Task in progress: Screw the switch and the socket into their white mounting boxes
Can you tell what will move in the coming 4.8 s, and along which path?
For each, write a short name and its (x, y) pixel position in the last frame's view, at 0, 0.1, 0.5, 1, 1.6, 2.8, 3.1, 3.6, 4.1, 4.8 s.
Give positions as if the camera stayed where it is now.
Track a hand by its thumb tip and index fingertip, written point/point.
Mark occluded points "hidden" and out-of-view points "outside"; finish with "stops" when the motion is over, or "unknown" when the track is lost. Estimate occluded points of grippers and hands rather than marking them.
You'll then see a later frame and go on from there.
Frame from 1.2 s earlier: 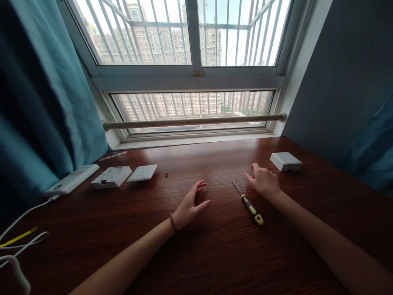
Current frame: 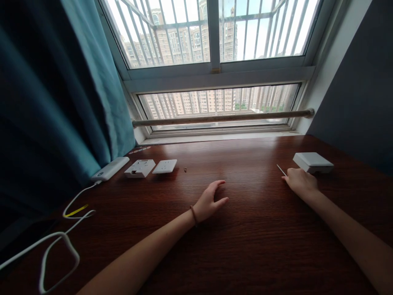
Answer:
yellow and black screwdriver: (284, 174) (283, 173) (275, 176) (274, 181) (272, 189) stops
grey socket module with white face: (165, 166) (165, 166) (165, 166) (165, 166) (165, 167) (234, 201) stops
white socket cover frame: (165, 166) (165, 166) (165, 166) (165, 166) (165, 167) (234, 201) (235, 201) (238, 198) (281, 169) (282, 177)
left hand: (227, 199)/(227, 183) (227, 199)/(227, 183) (227, 200)/(227, 183) (161, 163)/(157, 161) (158, 167)/(159, 167) (232, 207)/(223, 199) (228, 198)/(224, 197) (228, 199)/(226, 196) stops
right hand: (283, 176)/(288, 178) (283, 177)/(288, 179) (275, 179)/(281, 182) (262, 180)/(261, 174) (251, 193)/(248, 191) (240, 219)/(237, 186) (241, 219)/(241, 185) (241, 220)/(248, 183) (287, 179)/(282, 157) (291, 186)/(282, 162)

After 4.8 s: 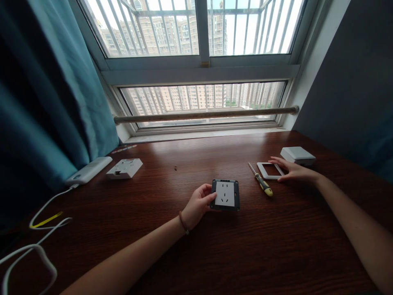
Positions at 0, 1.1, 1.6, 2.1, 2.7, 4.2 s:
grey socket module with white face: (225, 195) (231, 195) (235, 187) (240, 183) (250, 181) (245, 181)
white open mounting box: (125, 169) (125, 169) (127, 168) (160, 174) (222, 185) (231, 195)
left hand: (218, 194)/(216, 190) (220, 195)/(219, 189) (140, 168)/(118, 163) unknown
right hand: (279, 179)/(271, 157) (236, 214)/(234, 180) (237, 201)/(240, 176) (240, 198)/(239, 175) (250, 195)/(241, 172) (246, 190)/(238, 176)

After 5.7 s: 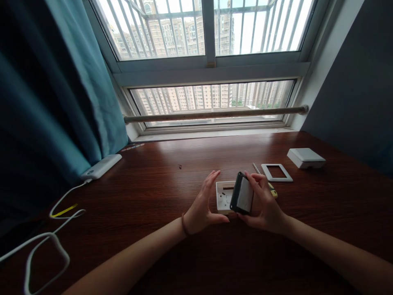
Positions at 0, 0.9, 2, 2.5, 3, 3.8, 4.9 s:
yellow and black screwdriver: (270, 187) (270, 187) (270, 187) (270, 187) (270, 187) (264, 181) (252, 173)
grey socket module with white face: (243, 194) (230, 191) (231, 192) stops
left hand: (230, 223)/(219, 174) (225, 212)/(219, 179) (226, 211)/(221, 181) (226, 213)/(222, 181) (226, 214)/(222, 183) (196, 171)/(194, 169) (179, 166)/(177, 167)
right hand: (241, 214)/(246, 173) (246, 212)/(244, 170) (249, 209)/(240, 176) (249, 209)/(240, 176) (250, 208)/(241, 173) (263, 177)/(271, 177) (255, 177)/(253, 167)

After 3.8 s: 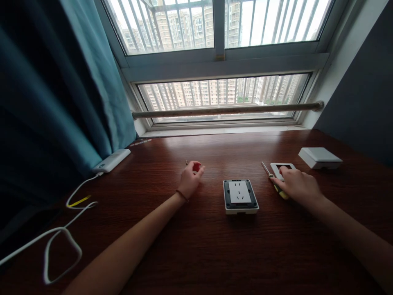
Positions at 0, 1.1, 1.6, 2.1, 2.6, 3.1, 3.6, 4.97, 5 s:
yellow and black screwdriver: (274, 181) (265, 172) (278, 157) (275, 142) (271, 145) (268, 147) (264, 150) (244, 161) (244, 161)
small metal screw: (186, 162) hidden hidden hidden (231, 170) (230, 174) (229, 178) (230, 191) (229, 191)
left hand: (203, 168)/(200, 166) (186, 162)/(183, 163) (182, 166)/(179, 166) (199, 165)/(199, 164) (229, 174)/(228, 172) (231, 177)/(231, 177) (231, 178)/(230, 177) (234, 194)/(229, 191) (234, 194)/(229, 191)
right hand: (272, 177)/(280, 177) (264, 176)/(262, 165) (273, 158)/(270, 155) (274, 134)/(274, 140) (266, 142)/(264, 146) (260, 148)/(260, 149) (256, 152)/(257, 153) (244, 170)/(249, 142) (244, 170)/(249, 142)

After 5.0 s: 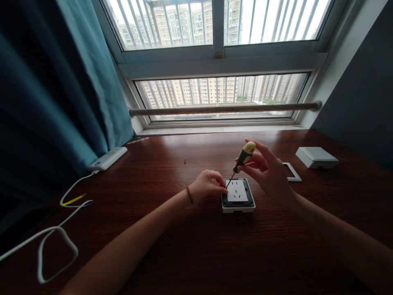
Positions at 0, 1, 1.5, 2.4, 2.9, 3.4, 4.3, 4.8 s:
yellow and black screwdriver: (241, 160) (239, 163) (230, 161) (232, 166) (230, 163) (231, 168) (233, 161) (234, 165)
left hand: (231, 192)/(227, 190) (231, 211)/(231, 175) (233, 211)/(229, 179) stops
right hand: (242, 169)/(247, 140) (238, 172)/(244, 140) (232, 154)/(228, 148) (229, 163)/(229, 150) (237, 158)/(225, 144) (230, 165)/(228, 149) (240, 154)/(232, 135) (228, 162)/(235, 150)

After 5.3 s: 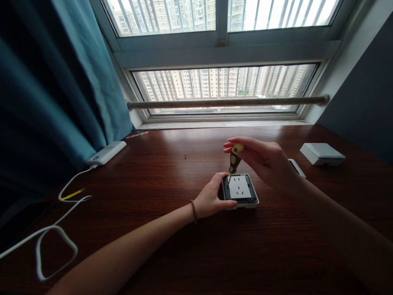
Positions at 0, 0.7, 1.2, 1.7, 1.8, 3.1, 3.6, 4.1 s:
right hand: (241, 157)/(229, 142) (242, 155)/(226, 138) (238, 153)/(236, 135) (235, 153)/(237, 139) (235, 154)/(236, 138) (235, 155)/(238, 143) (244, 151)/(234, 143) (235, 156)/(236, 149)

